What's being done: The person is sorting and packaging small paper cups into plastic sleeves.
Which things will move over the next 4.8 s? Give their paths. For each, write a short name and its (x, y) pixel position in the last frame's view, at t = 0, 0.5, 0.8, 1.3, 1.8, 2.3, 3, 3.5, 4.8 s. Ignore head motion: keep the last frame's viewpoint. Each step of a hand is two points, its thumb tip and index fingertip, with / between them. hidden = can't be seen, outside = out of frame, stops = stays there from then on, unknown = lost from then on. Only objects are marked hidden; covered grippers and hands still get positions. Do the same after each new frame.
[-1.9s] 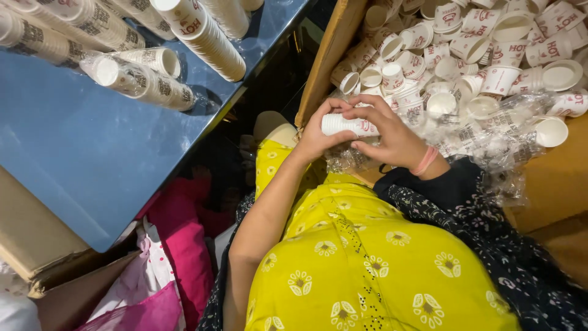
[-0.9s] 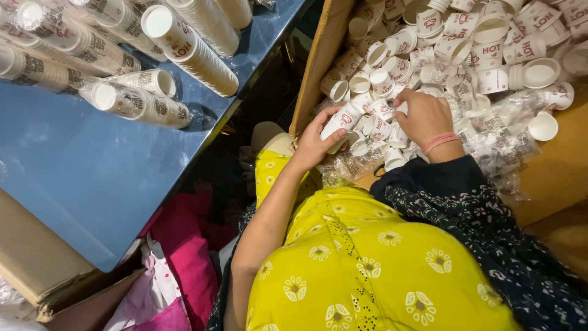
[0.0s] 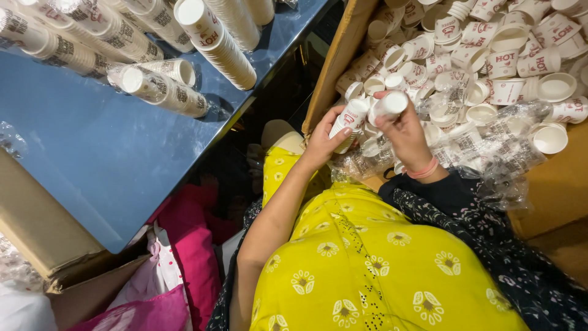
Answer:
stack of nested paper cups: (347, 120) (355, 131) (365, 131) (365, 134) (366, 134) (366, 135) (367, 131) (355, 134) (187, 105)
short stack of paper cups: (388, 108) (375, 117) hidden hidden hidden hidden hidden hidden hidden
left hand: (350, 130)/(352, 109) (360, 145)/(361, 125) (361, 148)/(362, 129) (363, 149)/(365, 125) (364, 149)/(363, 133) (362, 152)/(365, 127) (360, 150)/(363, 131) (357, 146)/(359, 126) (212, 104)/(160, 104)
right hand: (375, 120)/(380, 97) (374, 123)/(362, 108) (369, 148)/(370, 118) (367, 154)/(371, 123) (369, 152)/(375, 120) (371, 152)/(377, 121) (376, 143)/(379, 117) (358, 160)/(358, 102) (326, 177)/(318, 159)

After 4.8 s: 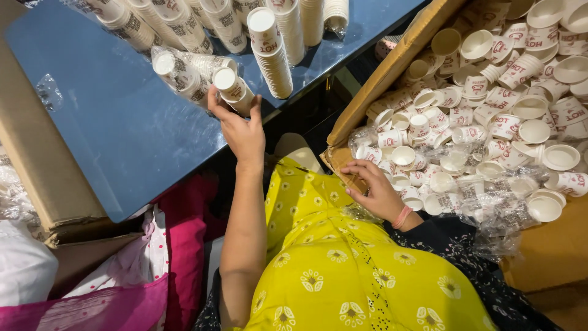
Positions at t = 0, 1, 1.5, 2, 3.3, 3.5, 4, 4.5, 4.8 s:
small white paper cup: hidden (384, 155) (389, 155) (393, 145) (186, 101) (212, 82) (226, 73) stops
left hand: (259, 97)/(212, 85) (382, 133)/(382, 113) (392, 168)/(393, 135) (390, 154)/(388, 131) (207, 86)/(181, 79) (235, 73)/(207, 67) (256, 111)/(197, 110) (400, 153)/(392, 118) (384, 145)/(377, 121)
right hand: (349, 190)/(344, 170) (388, 172)/(389, 160) (423, 169)/(423, 144) (414, 157)/(413, 149) (353, 179)/(349, 167) (354, 179)/(349, 168) (355, 177)/(351, 169) (374, 176)/(371, 156) (405, 126)/(408, 108)

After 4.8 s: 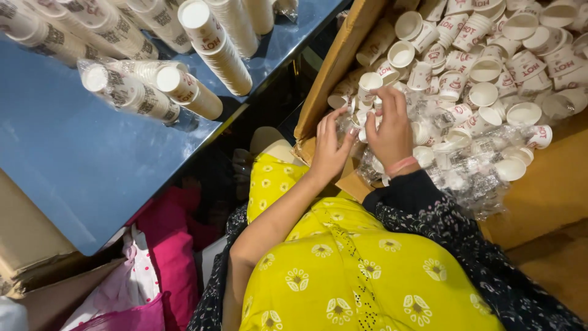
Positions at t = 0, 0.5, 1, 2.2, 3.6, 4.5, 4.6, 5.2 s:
small white paper cup: hidden (345, 134) (344, 132) (338, 129) (347, 132) (344, 132) (335, 130) (116, 107)
left hand: (354, 132)/(344, 109) (354, 138)/(348, 115) (359, 141)/(344, 122) (350, 133)/(338, 119) (359, 143)/(353, 123) (363, 140)/(350, 119) (355, 137)/(335, 117) (145, 100)/(90, 99)
right hand: (371, 112)/(371, 93) (360, 127)/(353, 127) (374, 127)/(370, 113) (363, 142)/(357, 136) (369, 144)/(361, 132) (358, 148)/(370, 125) (350, 159)/(368, 133) (317, 173)/(313, 161)

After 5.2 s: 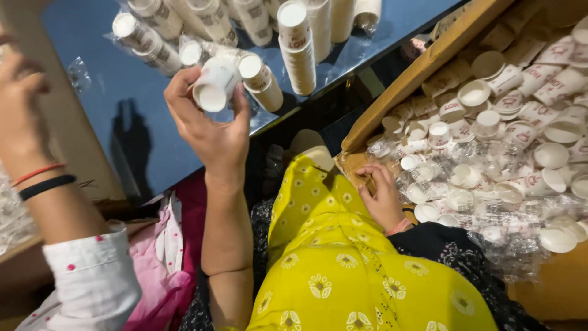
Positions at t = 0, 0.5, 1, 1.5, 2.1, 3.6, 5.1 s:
stack of nested paper cups: (261, 84) (262, 79) (260, 75) (266, 67) (270, 62) stops
small white paper cup: (216, 85) (236, 53) (249, 54) (256, 43) (262, 36) stops
left hand: (240, 83)/(199, 73) (256, 68)/(220, 47) (270, 74)/(238, 58) (280, 81)/(249, 60) (291, 86)/(239, 59) (411, 139)/(409, 123) (409, 151)/(411, 125)
right hand: (361, 186)/(361, 173) (360, 186)/(359, 176) (357, 183)/(355, 174) (354, 178)/(353, 169) (354, 172)/(353, 163) (436, 138)/(445, 110) (415, 150)/(428, 139)

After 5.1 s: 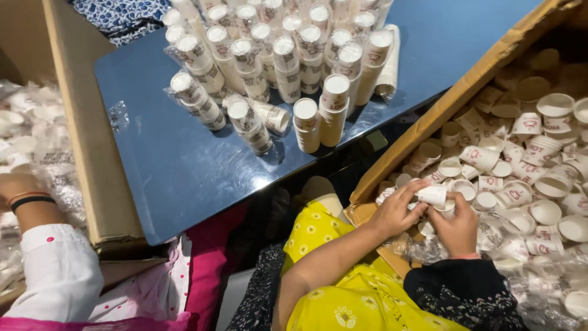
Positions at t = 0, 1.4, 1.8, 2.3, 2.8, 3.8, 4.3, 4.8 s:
stack of nested paper cups: (307, 125) (307, 125) (307, 125) (307, 125) (307, 125) (307, 125) (307, 125) (295, 108)
small white paper cup: (432, 195) (413, 188) (413, 194) (422, 200) (417, 192) (275, 137) (283, 107) (294, 94)
small white paper cup: hidden (425, 206) (438, 196) hidden hidden hidden hidden hidden
cardboard box of loose cups: (501, 175) (501, 175) (501, 175) (501, 175) (501, 175) (486, 173) (483, 183) (485, 167)
left hand: (426, 206)/(427, 182) (419, 200)/(411, 180) (427, 201)/(411, 184) (433, 206)/(424, 187) (433, 201)/(412, 183) (299, 135)/(271, 117) (301, 122)/(284, 96) (305, 136)/(290, 112)
right hand: (429, 205)/(442, 195) (413, 210)/(427, 191) (446, 197)/(443, 188) (440, 199)/(426, 192) (408, 223)/(421, 214) (404, 236)/(414, 224) (407, 237)/(411, 218) (451, 185)/(469, 161)

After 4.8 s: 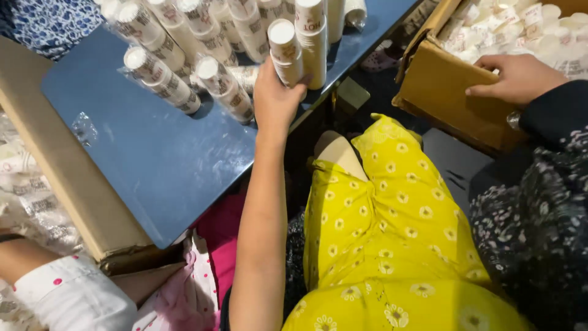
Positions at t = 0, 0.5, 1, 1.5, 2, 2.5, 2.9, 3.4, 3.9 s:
stack of nested paper cups: (287, 57) (290, 64) (297, 61) (274, 45) (264, 61) (268, 65) (274, 63) (281, 56) (284, 55)
small white paper cup: (283, 38) (284, 45) (281, 32) (278, 18) (272, 32) (270, 37) (272, 33) (278, 29) (283, 26)
cardboard box of loose cups: (501, 64) (479, 59) (506, 73) (555, 106) outside outside outside outside (578, 50)
left hand: (309, 84)/(284, 61) (308, 87)/(284, 68) (320, 87)/(291, 54) (334, 75)/(312, 53) (334, 75)/(311, 59) (331, 73)/(309, 60) (329, 70)/(308, 58) stops
right hand: (472, 93)/(485, 62) (468, 86)/(469, 62) (483, 122)/(472, 79) (455, 162)/(448, 121) (479, 129)/(462, 88) (487, 91)/(517, 58) (541, 58)/(556, 22) (536, 111)/(553, 76) outside

